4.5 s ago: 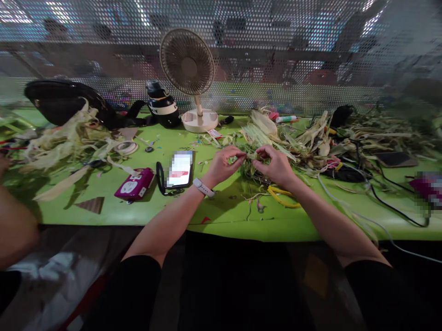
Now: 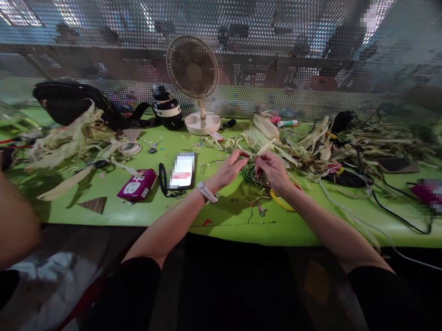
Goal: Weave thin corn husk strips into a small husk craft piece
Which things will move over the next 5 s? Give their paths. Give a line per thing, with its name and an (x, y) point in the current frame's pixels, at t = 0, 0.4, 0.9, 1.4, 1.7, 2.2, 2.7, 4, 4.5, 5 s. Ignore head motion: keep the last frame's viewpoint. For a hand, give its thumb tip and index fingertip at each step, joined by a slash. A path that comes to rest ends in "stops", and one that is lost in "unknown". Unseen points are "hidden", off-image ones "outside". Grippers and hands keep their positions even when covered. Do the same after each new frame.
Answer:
small woven corn husk strip piece: (252, 157) (252, 161) (249, 157) (254, 157) (254, 158) (255, 162) (255, 169) (255, 168) (254, 169) (247, 161)
left hand: (250, 160)/(248, 161) (251, 164)/(246, 164) (252, 159)/(246, 160) (253, 164)/(250, 153) (254, 161)/(251, 166) (254, 167)/(249, 175) (261, 181)/(251, 186) (253, 165)/(255, 178) (258, 170)/(255, 179) (245, 155)/(249, 160)
right hand: (255, 156)/(258, 164) (250, 163)/(253, 163) (248, 168)/(252, 162) (256, 154)/(259, 160) (255, 156)/(256, 161) (261, 151)/(264, 153) (250, 163)/(250, 165) (255, 158)/(259, 172) (254, 156)/(262, 161) (250, 162)/(260, 171)

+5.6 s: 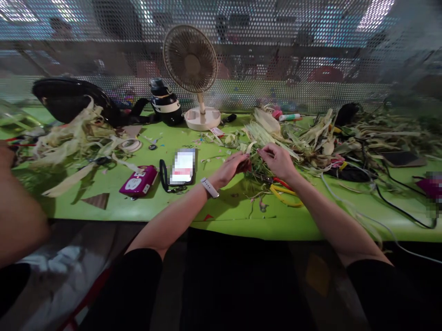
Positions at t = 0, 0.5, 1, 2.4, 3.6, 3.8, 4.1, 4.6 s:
small woven corn husk strip piece: (251, 155) (255, 162) (257, 164) (250, 153) (248, 152) (246, 152) (248, 154) (248, 156)
left hand: (249, 154)/(245, 162) (261, 168)/(259, 173) (261, 169)/(262, 178) (254, 155)/(257, 156) (250, 151)/(253, 154) (246, 149)/(250, 162) (248, 149)/(245, 165) (251, 157)/(243, 166)
right hand: (255, 149)/(262, 157) (257, 149)/(258, 157) (254, 150)/(258, 156) (242, 167)/(247, 164) (244, 170)/(249, 177) (262, 153)/(259, 153) (249, 162)/(251, 166) (252, 164)/(256, 170)

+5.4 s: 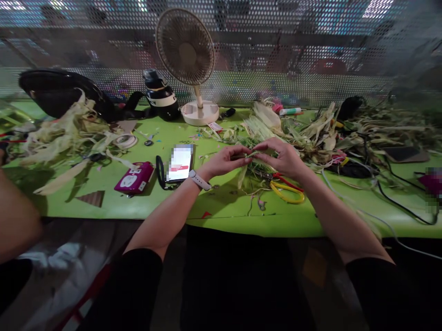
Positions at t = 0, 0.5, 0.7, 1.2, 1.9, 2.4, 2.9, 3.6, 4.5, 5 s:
small woven corn husk strip piece: (249, 156) (250, 154) (246, 152) (252, 158) (251, 154) (255, 155) (249, 147) (249, 150) stops
left hand: (252, 163)/(251, 159) (253, 159)/(249, 162) (246, 146)/(247, 153) (254, 159)/(247, 164) (248, 157)/(251, 157) (242, 160)/(253, 162) (247, 147)/(242, 161) (253, 149)/(242, 162) (246, 150)/(244, 154) (248, 148)/(246, 151)
right hand: (254, 156)/(252, 153) (256, 148)/(260, 147) (252, 153)/(258, 155) (253, 152)/(258, 159) (274, 143)/(267, 134) (260, 150)/(256, 140) (258, 153)/(255, 152) (255, 151)/(265, 146) (261, 142)/(265, 139) (251, 154)/(257, 157)

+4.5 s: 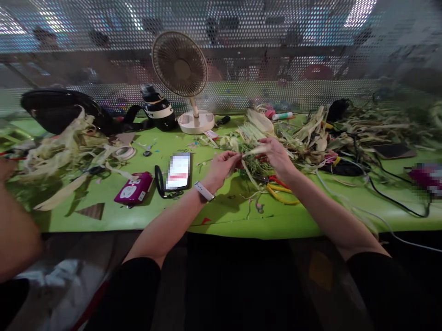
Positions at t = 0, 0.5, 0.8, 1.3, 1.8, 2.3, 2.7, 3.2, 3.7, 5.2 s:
left hand: (242, 155)/(240, 159) (243, 153)/(241, 156) (236, 148)/(231, 153) (240, 156)/(237, 161) (244, 160)/(240, 162) (249, 161)/(245, 161) (249, 157)/(244, 160) (248, 157)/(244, 160) (239, 148)/(231, 151) (243, 153)/(237, 155)
right hand: (255, 147)/(259, 144) (246, 158)/(252, 161) (244, 160)/(250, 161) (242, 172)/(243, 171) (248, 155)/(249, 157) (249, 155)/(250, 158) (249, 154)/(251, 157) (246, 156)/(249, 160) (247, 158)/(248, 154) (248, 163)/(241, 159)

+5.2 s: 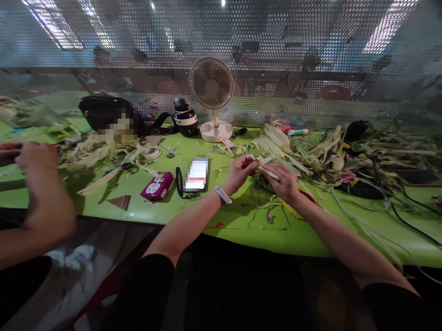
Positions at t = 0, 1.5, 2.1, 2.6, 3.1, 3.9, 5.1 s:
left hand: (261, 163)/(254, 165) (261, 170)/(256, 168) (263, 167)/(258, 166) (259, 163)/(256, 163) (251, 156)/(246, 158) (266, 173)/(258, 168) (258, 163)/(250, 158)
right hand: (264, 173)/(258, 169) (260, 168)/(265, 175) (258, 173)/(258, 175) (259, 173)/(257, 173) (259, 173)/(257, 174) (269, 163)/(268, 164) (277, 151)/(276, 160)

